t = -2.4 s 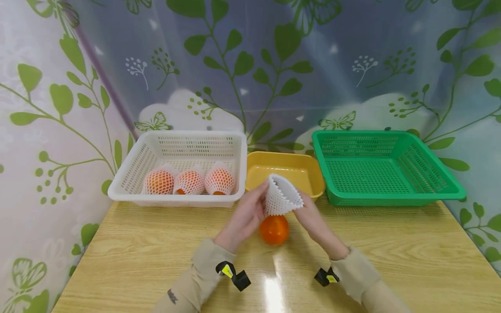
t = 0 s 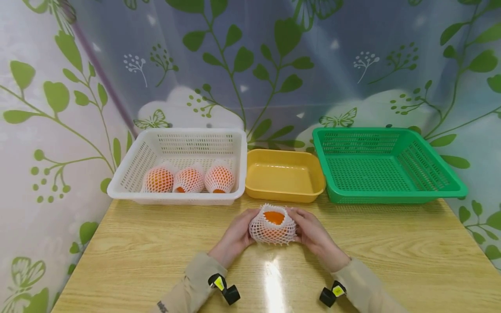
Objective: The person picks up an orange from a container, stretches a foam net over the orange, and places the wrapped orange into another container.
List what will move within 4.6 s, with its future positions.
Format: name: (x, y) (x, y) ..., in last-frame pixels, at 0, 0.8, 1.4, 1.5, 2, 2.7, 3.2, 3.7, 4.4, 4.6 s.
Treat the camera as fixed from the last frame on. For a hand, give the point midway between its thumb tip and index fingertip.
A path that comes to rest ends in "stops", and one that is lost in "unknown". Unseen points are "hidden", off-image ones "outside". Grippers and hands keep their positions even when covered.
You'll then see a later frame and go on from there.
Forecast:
orange: (274, 226) (275, 212) (273, 213) (274, 214) (273, 214) (269, 206) (273, 212) (269, 209) (291, 196) (290, 197)
white foam net: (272, 227) (274, 213) (273, 214) (274, 215) (272, 215) (270, 207) (275, 213) (270, 211) (291, 199) (290, 202)
left hand: (261, 207) (264, 193) (264, 191) (265, 192) (267, 193) (263, 187) (268, 193) (266, 189) (271, 190) (274, 185)
right hand: (284, 208) (284, 198) (281, 202) (281, 201) (282, 199) (285, 197) (285, 201) (286, 196) (291, 191) (289, 192)

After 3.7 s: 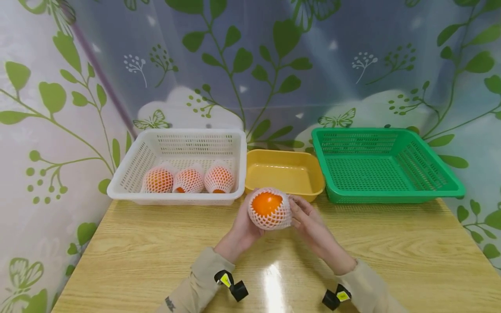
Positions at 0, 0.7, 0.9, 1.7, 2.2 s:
orange: (268, 209) (290, 195) (289, 197) (282, 203) hidden
white foam net: (270, 211) (290, 199) (289, 201) (282, 206) hidden
left hand: (265, 189) (271, 190) (274, 185) (280, 192) unknown

